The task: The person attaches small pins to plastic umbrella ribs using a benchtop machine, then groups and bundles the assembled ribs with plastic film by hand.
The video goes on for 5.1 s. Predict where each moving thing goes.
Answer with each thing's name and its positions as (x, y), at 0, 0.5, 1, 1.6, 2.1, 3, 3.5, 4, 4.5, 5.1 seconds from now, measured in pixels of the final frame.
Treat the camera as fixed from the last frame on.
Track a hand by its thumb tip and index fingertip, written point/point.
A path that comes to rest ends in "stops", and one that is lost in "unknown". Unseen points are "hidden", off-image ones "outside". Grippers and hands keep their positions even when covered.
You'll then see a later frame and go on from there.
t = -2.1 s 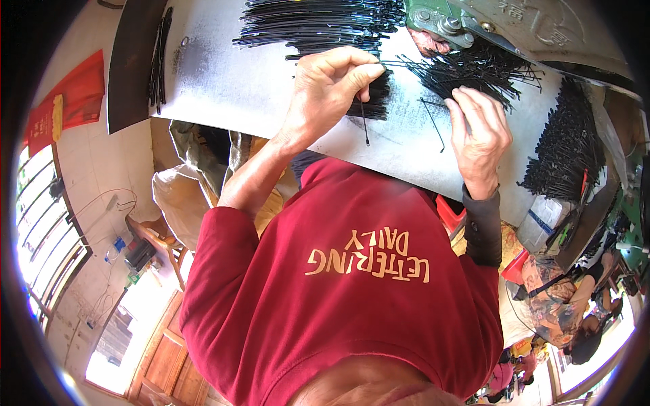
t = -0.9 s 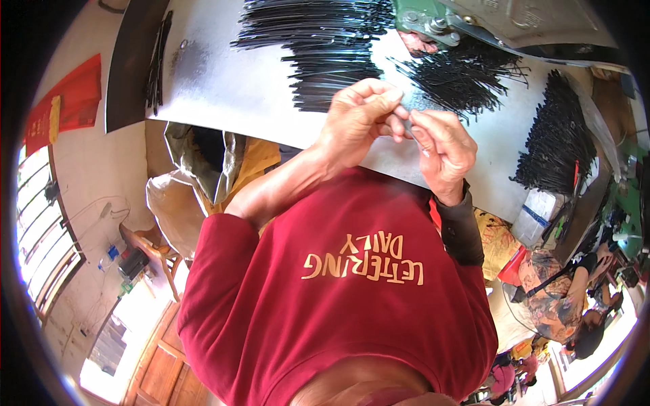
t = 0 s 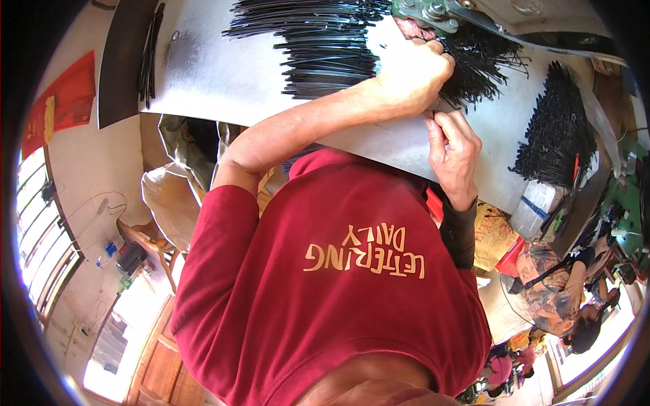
thin black wire pin: (435, 114) (470, 111) (446, 122) (433, 86) (409, 83) (413, 64) (426, 25) (430, 22) (446, 20) hidden
short black umbrella rib: hidden hidden hidden (335, 88) (337, 94) (339, 77) (405, 13) (410, 18) (429, 17) (402, 45)
left hand: (441, 75)/(437, 67) (416, 85)/(405, 92) (430, 128)/(432, 113) (347, 92)/(353, 76) (325, 103)/(321, 92) (354, 74)/(354, 53) (404, 14)/(409, 6) (408, 20)/(413, 8) (426, 24)/(432, 10) (424, 34)/(427, 19)
right hand: (430, 122)/(434, 119) (465, 116)/(465, 107) (446, 110)/(444, 101) (426, 86)/(425, 77) (410, 93)/(405, 83) (414, 79)/(406, 63) (424, 39)/(419, 27) (429, 39)/(423, 27) (445, 32)/(434, 25) (446, 23)/(427, 21)

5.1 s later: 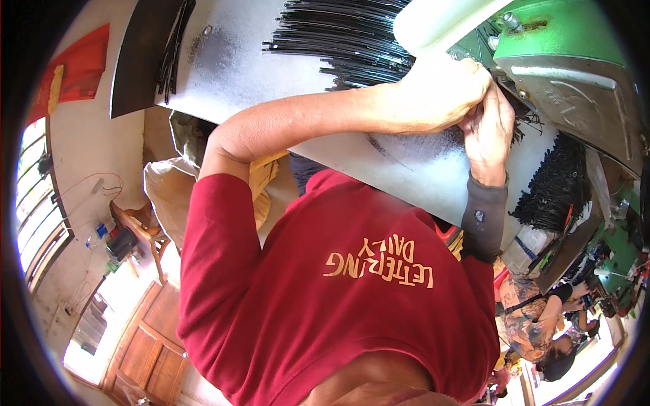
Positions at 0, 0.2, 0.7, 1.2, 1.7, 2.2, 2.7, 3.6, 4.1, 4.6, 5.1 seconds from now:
short black umbrella rib: (443, 97) (432, 105) (441, 164) (471, 112) (476, 114) (481, 114) (449, 91) hidden hidden hidden hidden
long black umbrella rib: hidden hidden hidden (459, 69) (463, 72) (456, 73) (448, 75) (485, 69) (488, 69) (490, 73) (480, 87)
left hand: (466, 92)/(472, 78) (427, 40)/(435, 28) (412, 44)/(429, 16) (452, 73)/(465, 61) (452, 75)/(473, 63) (452, 82)/(480, 63) (429, 77)/(418, 96) (449, 40)/(459, 50) (450, 43)/(463, 58) (456, 48)/(467, 59) (445, 48)/(452, 56)
right hand: (486, 81)/(469, 75) (446, 101)/(435, 101) (454, 165)/(451, 159) (461, 100)/(463, 91) (468, 101)/(468, 92) (474, 100)/(472, 94) (479, 89)/(458, 78) (529, 111)/(517, 93) (528, 112)/(514, 94) (531, 114)/(513, 94) (557, 183)/(556, 174)

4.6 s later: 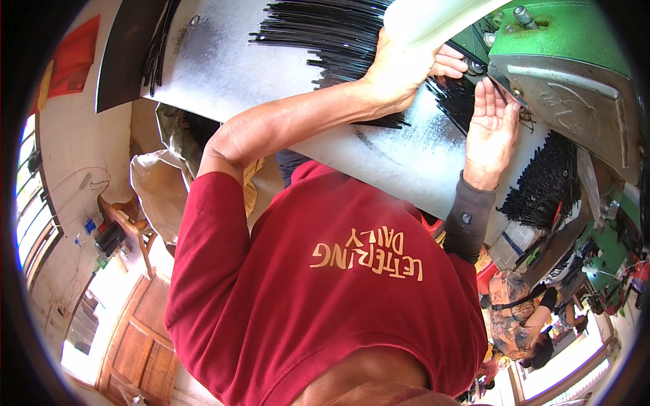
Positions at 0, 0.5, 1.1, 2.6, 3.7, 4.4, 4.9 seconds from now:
long black umbrella rib: (479, 64) (485, 85) (443, 130) (411, 100) (409, 104) (427, 115) (426, 114)
thin black wire pin: hidden hidden (526, 165) (456, 156) (428, 159) (431, 153) (429, 150)
left hand: (443, 37)/(455, 49) (430, 36)/(438, 45) (449, 81)/(454, 86) (463, 76)/(466, 68) (469, 74)/(462, 70) (479, 80)/(471, 63) (480, 79)/(470, 63)
right hand: (521, 107)/(503, 87) (548, 179)/(546, 170) (479, 115)/(478, 98) (481, 75)/(464, 83) (462, 98)/(426, 119) (466, 93)/(439, 111) (465, 91)/(438, 108)

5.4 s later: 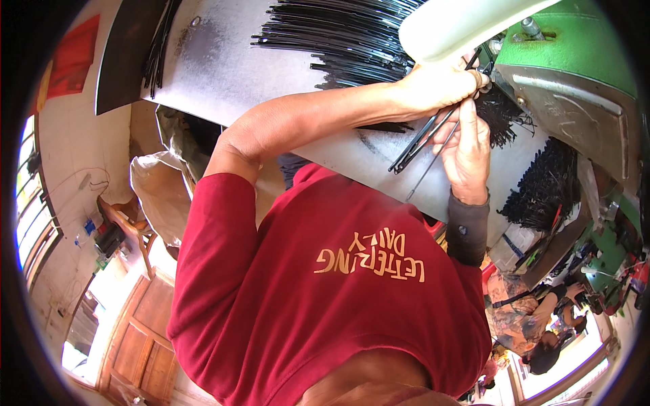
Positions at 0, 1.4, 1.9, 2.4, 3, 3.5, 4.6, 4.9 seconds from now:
long black umbrella rib: (433, 122) (208, 21) stops
thin black wire pin: (435, 158) (480, 132) (488, 138) (454, 97) (470, 85) (479, 80) (483, 81) hidden
short black umbrella rib: hidden (368, 128) (374, 135) (434, 78) (454, 69) (470, 71) (473, 71) (464, 101)
short black umbrella rib: hidden (375, 133) (385, 149) (375, 136) stops
left hand: (487, 87)/(475, 73) (361, 138)/(371, 125) (381, 162)/(377, 148) (435, 88)/(449, 76) (451, 75)/(459, 66) (458, 81)/(474, 69) (453, 78)/(471, 65) (457, 92)/(466, 80)
right hand: (469, 106)/(440, 119) (474, 134)/(475, 123) (483, 135)/(486, 127) (448, 112)/(446, 102) (461, 96)/(459, 86) (477, 88)/(466, 81) (478, 88)/(468, 80) (478, 83)/(461, 86)

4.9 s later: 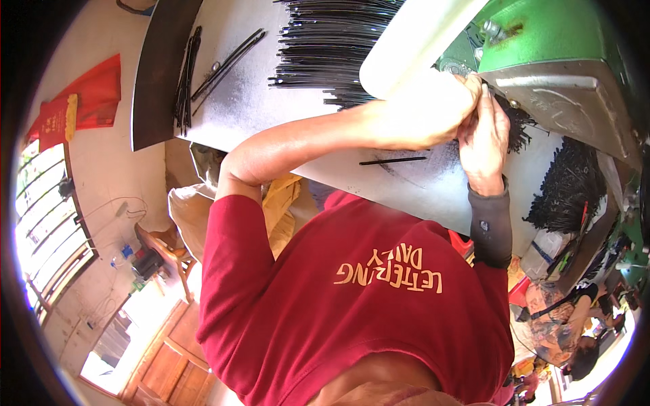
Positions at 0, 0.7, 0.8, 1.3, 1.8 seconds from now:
short black umbrella rib: (469, 114) (456, 179) (452, 186) (474, 126) (474, 127)
left hand: (461, 106)/(467, 92) (392, 52)/(396, 29) (393, 60)/(407, 40) (425, 83)/(443, 70) (429, 83)/(444, 70)
right hand: (481, 93)/(465, 99) (465, 183)/(463, 178) (460, 184)/(458, 181) (459, 119)/(458, 109) (461, 118)/(460, 108)

